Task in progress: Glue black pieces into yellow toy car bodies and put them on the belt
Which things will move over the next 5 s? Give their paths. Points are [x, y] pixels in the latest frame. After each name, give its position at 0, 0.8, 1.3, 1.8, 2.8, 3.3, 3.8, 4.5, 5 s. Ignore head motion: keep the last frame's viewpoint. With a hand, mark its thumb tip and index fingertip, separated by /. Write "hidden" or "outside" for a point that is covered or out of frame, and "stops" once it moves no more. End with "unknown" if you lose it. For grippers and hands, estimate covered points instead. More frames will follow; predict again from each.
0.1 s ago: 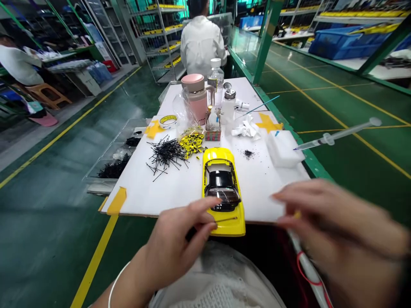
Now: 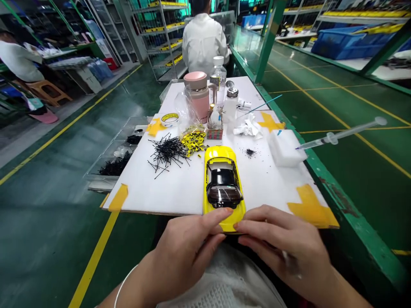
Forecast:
metal tweezers: [290, 264] [257, 224] [253, 223] [252, 225] [258, 221] [320, 198] [290, 159] [277, 162] [276, 163]
left hand: [217, 235]/[230, 210] [207, 196]/[198, 173] [207, 196]/[198, 173] [213, 201]/[204, 170] [213, 200]/[206, 168] [211, 189]/[204, 169] [213, 197]/[207, 174] [197, 179]/[196, 166] [197, 178]/[196, 165]
right hand: [250, 232]/[242, 231] [236, 205]/[233, 208] [235, 204]/[235, 209] [234, 203]/[235, 212] [247, 208]/[238, 206] [293, 191]/[288, 198] [270, 156]/[267, 156] [265, 159]/[259, 158] [263, 159]/[258, 159]

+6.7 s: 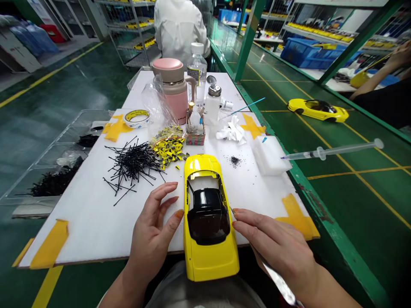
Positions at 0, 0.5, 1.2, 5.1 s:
yellow toy car body: [318, 110] [318, 110] [318, 110] [233, 229]
metal tweezers: [267, 266] [279, 259] [238, 240] [228, 188]
left hand: [180, 208]/[176, 188] [180, 208]/[177, 190] [181, 207]/[181, 193] [204, 203]/[222, 190]
right hand: [251, 232]/[232, 224] [257, 230]/[239, 224] [245, 230]/[229, 206] [218, 212]/[213, 195]

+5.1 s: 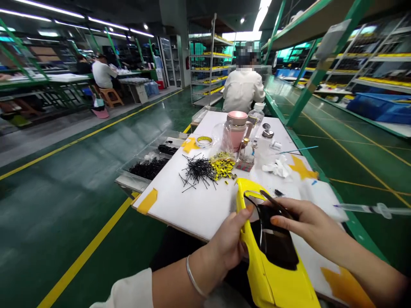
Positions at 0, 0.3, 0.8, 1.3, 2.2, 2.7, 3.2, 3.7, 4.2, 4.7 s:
yellow toy car body: [273, 244] [259, 221] [254, 219] [253, 218] [256, 215] stops
metal tweezers: [275, 204] [260, 193] [307, 203] [370, 215] outside outside [335, 251] [324, 250] [326, 249] [388, 263]
clear glue syringe: [379, 210] [379, 210] [379, 210] [385, 208] outside [396, 260] [323, 246] [309, 243] [311, 243] [367, 249]
thin black plastic strip: hidden hidden [192, 184] [243, 194] hidden hidden hidden hidden hidden hidden
left hand: [255, 206]/[266, 208] [221, 206]/[220, 203] [188, 185]/[189, 187] [254, 225]/[266, 209] [261, 224]/[278, 216] [258, 221]/[274, 209] [237, 184]/[242, 178] stops
right hand: [266, 215]/[259, 208] [250, 202]/[251, 205] unknown

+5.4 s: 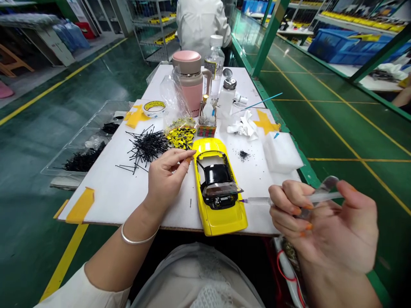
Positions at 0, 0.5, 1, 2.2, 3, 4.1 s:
metal tweezers: [316, 195] [314, 200] [363, 187] [361, 190] outside [256, 212]
clear glue syringe: [299, 199] [294, 205] [324, 190] [338, 181] [335, 155] [335, 155]
left hand: [189, 160]/[197, 152] [191, 159]/[198, 152] [192, 158]/[191, 156] [196, 160]/[189, 157] [204, 230]/[216, 229] [203, 199]/[193, 174]
right hand: [344, 181]/[316, 212] [345, 188]/[305, 224] outside/[348, 208] outside/[373, 195] [407, 191]/outside [237, 205]/[234, 208]

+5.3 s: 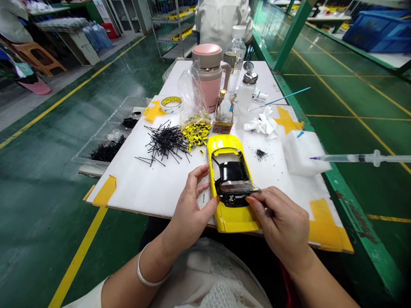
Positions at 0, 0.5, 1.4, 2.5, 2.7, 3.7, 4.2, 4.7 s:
metal tweezers: [267, 210] [264, 209] [264, 210] [281, 228] [270, 228] [300, 165] [296, 167] [294, 166]
left hand: [218, 196]/[210, 169] [220, 196]/[211, 167] [222, 197]/[212, 166] [221, 198]/[214, 163] [222, 199]/[215, 164] [224, 191]/[217, 167] [217, 188]/[212, 168] [217, 187]/[212, 168]
right hand: [252, 197]/[250, 203] [252, 197]/[250, 205] [250, 198]/[250, 202] [261, 207]/[254, 199] [255, 208]/[247, 202] [278, 161]/[275, 158] [276, 161]/[272, 160] [277, 162]/[272, 160]

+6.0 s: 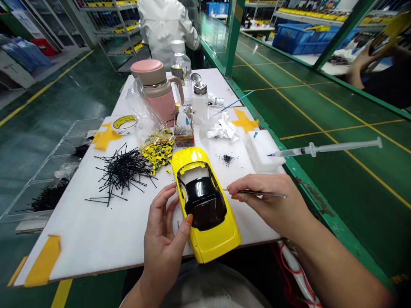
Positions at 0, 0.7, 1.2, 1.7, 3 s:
metal tweezers: [257, 192] [258, 194] [255, 197] [258, 203] [265, 192]
right hand: [235, 193]/[229, 195] [234, 192]/[229, 195] [236, 192]/[229, 198] [237, 195]/[229, 202] [239, 189]/[235, 188]

